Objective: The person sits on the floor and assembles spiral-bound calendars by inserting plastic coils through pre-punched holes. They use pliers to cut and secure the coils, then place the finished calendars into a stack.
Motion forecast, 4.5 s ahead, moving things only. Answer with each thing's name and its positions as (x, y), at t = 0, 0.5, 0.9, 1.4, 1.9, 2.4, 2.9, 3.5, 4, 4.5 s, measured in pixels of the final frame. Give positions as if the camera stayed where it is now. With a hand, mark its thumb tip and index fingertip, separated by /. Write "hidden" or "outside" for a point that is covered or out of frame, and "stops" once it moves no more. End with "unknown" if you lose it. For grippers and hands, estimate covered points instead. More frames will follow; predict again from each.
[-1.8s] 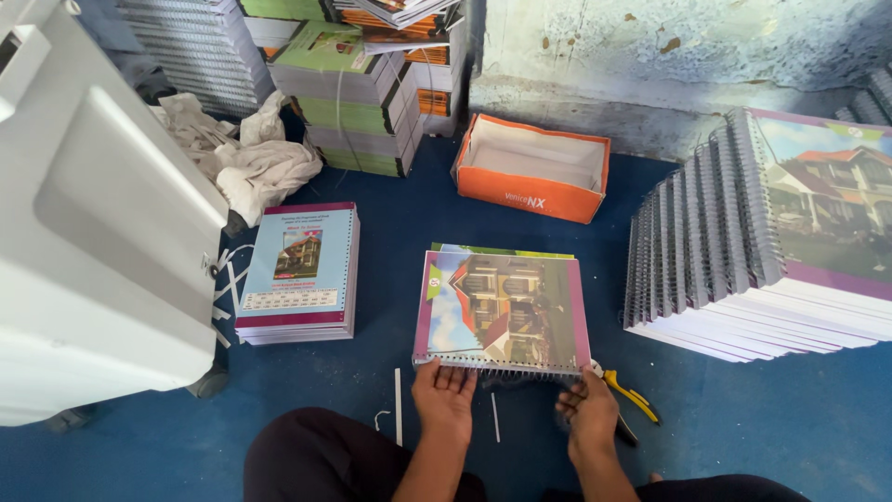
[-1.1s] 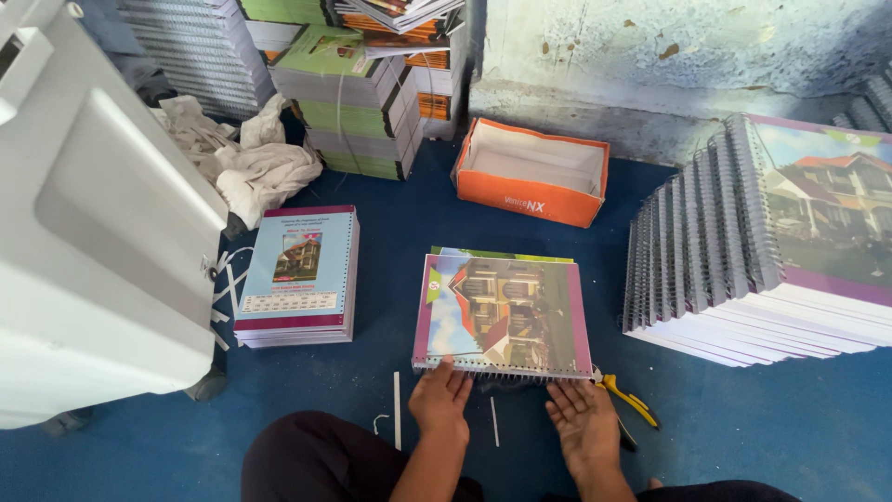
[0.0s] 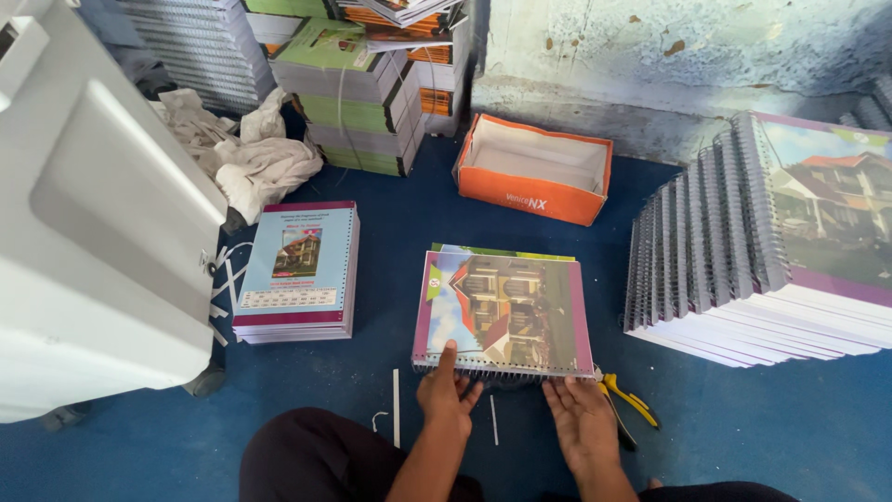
purple-edged spiral-bound book with house picture: (503, 315) (502, 315) (504, 316) (504, 315) (508, 310) (509, 280) (517, 280) (514, 283) (515, 298) (498, 375)
left hand: (452, 346)/(452, 362) (437, 346)/(436, 364) (422, 356)/(428, 352) (440, 351)/(442, 355) (414, 351)/(408, 320) (435, 300)/(424, 279) (441, 268)/(426, 251) (448, 282)/(424, 255) (440, 303)/(427, 289) (423, 375)/(413, 348)
right hand: (573, 377)/(570, 369) (561, 373)/(562, 366) (567, 365)/(561, 372) (562, 365)/(556, 374) (585, 384)/(599, 339) (593, 317)/(602, 297) (602, 280)/(608, 263) (576, 291)/(595, 270) (573, 308)/(590, 288) (559, 395)/(576, 371)

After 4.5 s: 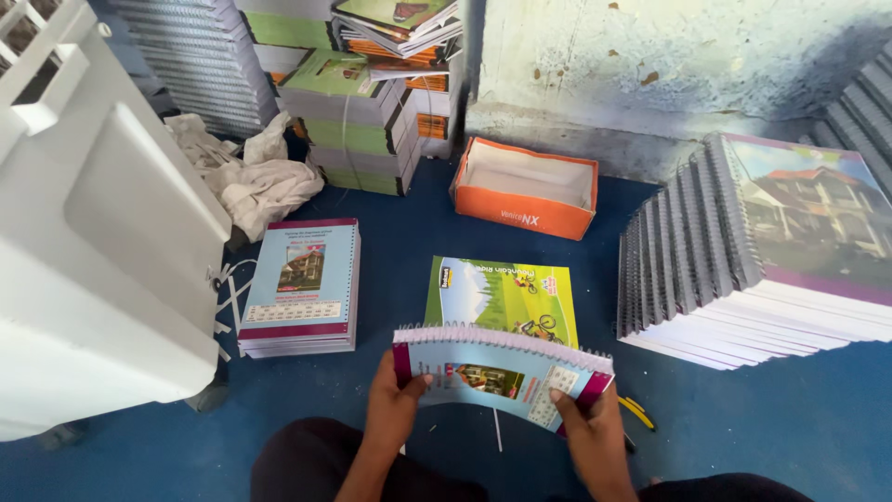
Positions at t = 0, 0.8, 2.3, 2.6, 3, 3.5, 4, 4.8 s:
left hand: (427, 377)/(418, 352) (426, 381)/(414, 352) (590, 395)/(604, 359) (584, 386)/(591, 355) (583, 387)/(588, 365) (581, 384)/(583, 371) stops
right hand: (557, 392)/(572, 370) (551, 404)/(563, 385) (564, 403)/(573, 370) (602, 390)/(594, 382) (592, 388)/(585, 377) (594, 388)/(586, 379) (597, 385)/(589, 383) (603, 373)/(596, 370)

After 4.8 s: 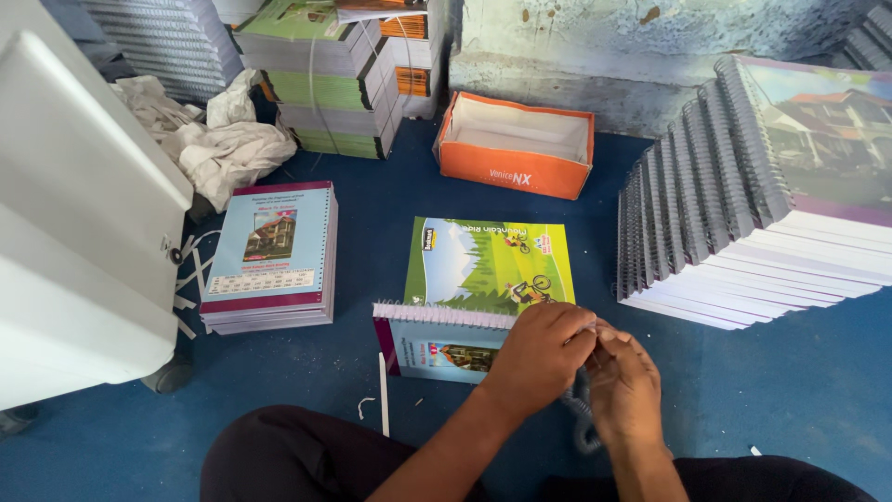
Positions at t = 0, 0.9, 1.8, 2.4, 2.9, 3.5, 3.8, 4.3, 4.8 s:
purple-edged spiral-bound book with house picture: (477, 346) (479, 336) (479, 338) (478, 335) (489, 349) (496, 358) (499, 357) (541, 321) (521, 334)
left hand: (583, 346)/(589, 335) (590, 339)/(587, 325) (586, 353)/(581, 334) (567, 348)/(579, 312) (482, 333)/(488, 316) (508, 353)/(509, 327) (506, 347)/(501, 323) (556, 303)/(534, 276) (530, 289)/(501, 256)
right hand: (609, 334)/(601, 331) (611, 331)/(596, 329) (610, 335)/(608, 338) (575, 353)/(582, 313) (577, 345)/(595, 309) (563, 358)/(586, 316) (592, 358)/(631, 323) (584, 349)/(566, 328) (567, 354)/(548, 337)

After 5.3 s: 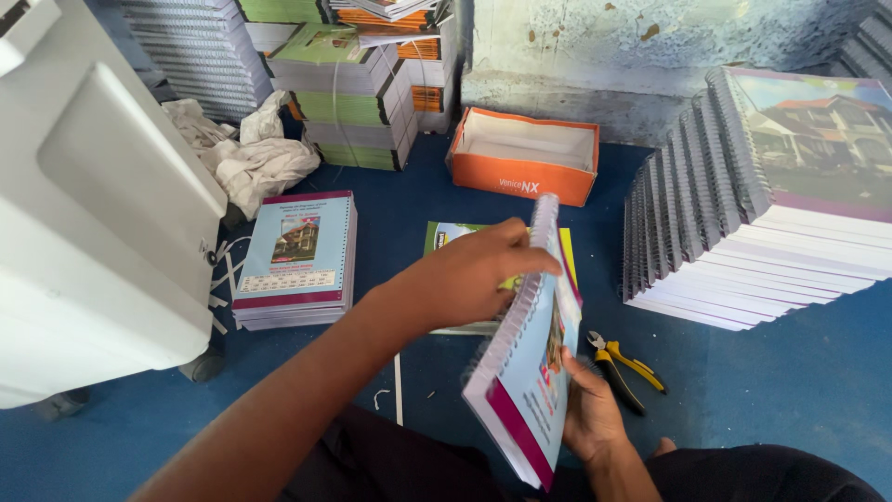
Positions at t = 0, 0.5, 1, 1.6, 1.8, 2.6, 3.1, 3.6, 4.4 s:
purple-edged spiral-bound book with house picture: (532, 351) (521, 381) (473, 365) (482, 352) (484, 353) (473, 352) (467, 349) (467, 344) (470, 339)
left hand: (515, 298)/(556, 274) (486, 341)/(495, 321) (453, 352)/(458, 331) (481, 343)/(486, 318) (497, 345)/(496, 316) (553, 343)/(553, 317) (567, 343)/(570, 319) (574, 339)/(578, 316) (575, 332)/(573, 326)
right hand: (567, 352)/(541, 352) (537, 374)/(495, 375) (614, 338)/(553, 339) (548, 362)/(553, 346) (551, 365)/(559, 337) (600, 361)/(607, 337) (585, 339)/(580, 327) (597, 337)/(586, 328) (595, 338)/(589, 332)

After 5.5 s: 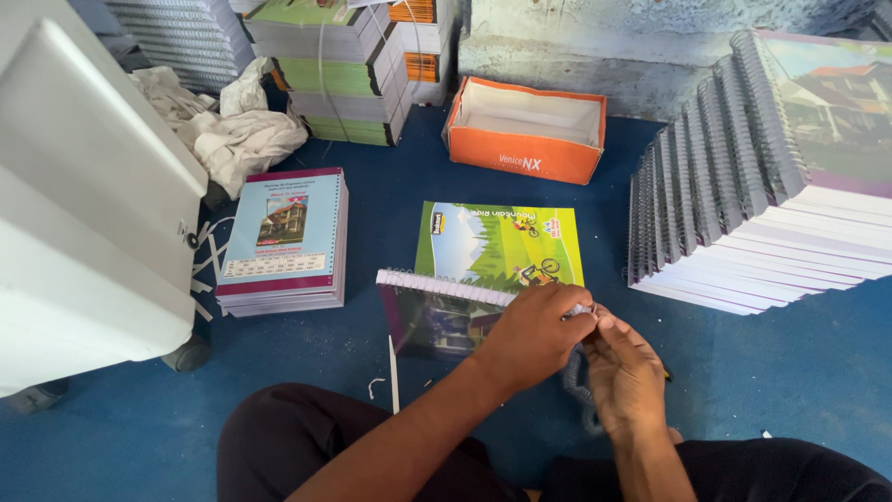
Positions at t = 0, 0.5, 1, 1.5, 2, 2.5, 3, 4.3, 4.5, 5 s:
purple-edged spiral-bound book with house picture: (477, 321) (472, 319) (471, 324) (466, 312) (485, 316) (497, 315) (492, 315) (489, 327) (505, 308) (563, 253)
left hand: (578, 329)/(587, 320) (579, 332)/(595, 310) (578, 329)/(583, 312) (552, 333)/(571, 282) (411, 304)/(391, 236) (419, 304)/(413, 280) (423, 313)/(412, 281) (424, 304)/(403, 276) (374, 286)/(345, 275) (494, 313)/(485, 282)
right hand: (608, 318)/(595, 308) (607, 318)/(599, 318) (600, 320)/(597, 311) (568, 335)/(569, 312) (568, 322)/(570, 303) (593, 314)/(598, 295) (555, 333)/(569, 307) (506, 318)/(493, 287) (521, 296)/(516, 273) (618, 248)/(620, 220)

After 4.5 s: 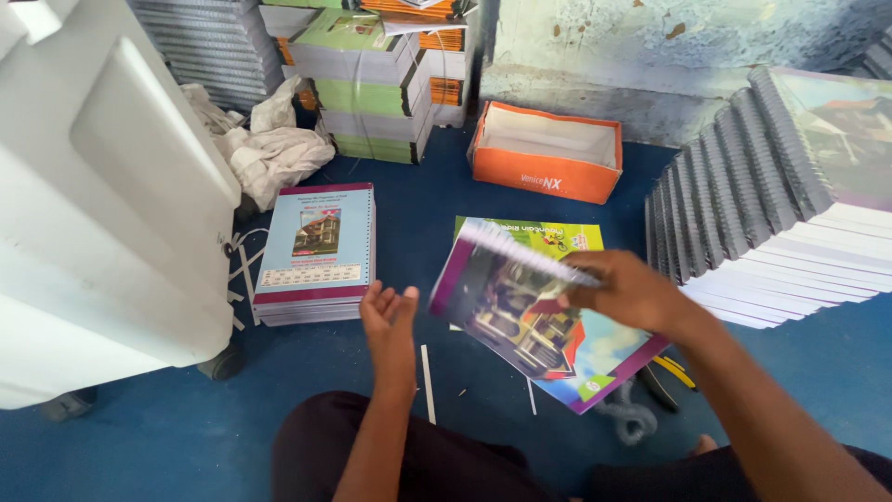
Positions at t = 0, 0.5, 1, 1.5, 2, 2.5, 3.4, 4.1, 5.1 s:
purple-edged spiral-bound book with house picture: (544, 315) (601, 264) (741, 226) outside outside outside outside (889, 129) (889, 129)
left hand: (415, 293)/(382, 283) (536, 319)/(523, 290) (649, 255)/(631, 228) (825, 123)/(805, 119) (841, 113)/(823, 110) (842, 122)/(808, 117) (833, 129)/(787, 130) (826, 112)/(753, 99) (485, 286)/(482, 274)
right hand: (560, 303)/(552, 282) (655, 259)/(652, 234) (812, 223)/(794, 210) outside outside outside outside outside (606, 332)/(608, 318)

